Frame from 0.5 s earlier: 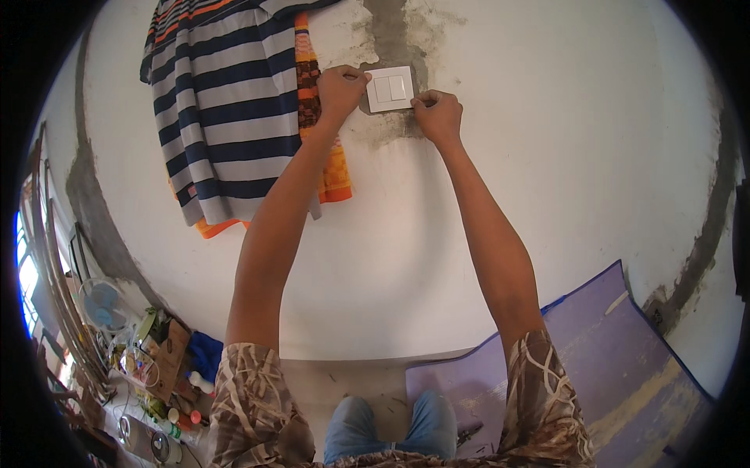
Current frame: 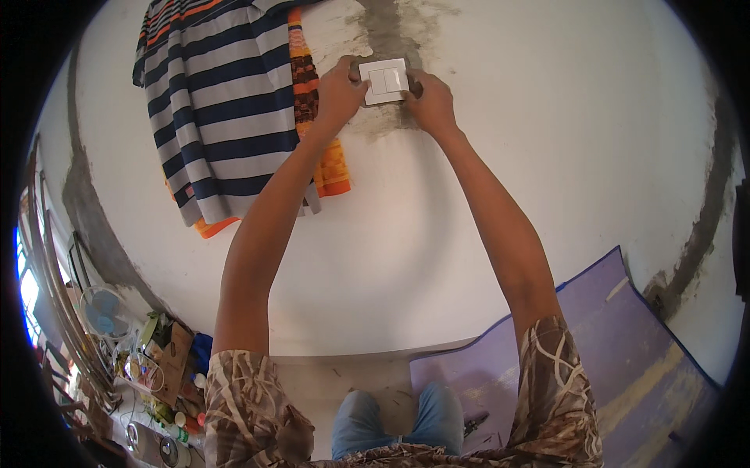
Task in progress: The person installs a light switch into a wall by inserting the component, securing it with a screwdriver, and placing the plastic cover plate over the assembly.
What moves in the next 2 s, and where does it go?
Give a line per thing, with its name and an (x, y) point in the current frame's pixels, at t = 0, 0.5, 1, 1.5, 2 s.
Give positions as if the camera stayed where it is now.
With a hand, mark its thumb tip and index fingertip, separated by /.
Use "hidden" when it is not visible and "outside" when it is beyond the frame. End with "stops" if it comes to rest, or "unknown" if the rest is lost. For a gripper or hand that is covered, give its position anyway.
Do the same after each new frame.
left hand: (370, 80)/(356, 59) (374, 101)/(360, 61) (376, 105)/(359, 61) stops
right hand: (406, 91)/(410, 76) (413, 95)/(405, 63) (407, 85)/(390, 57) (413, 96)/(399, 57) (400, 105)/(397, 72)

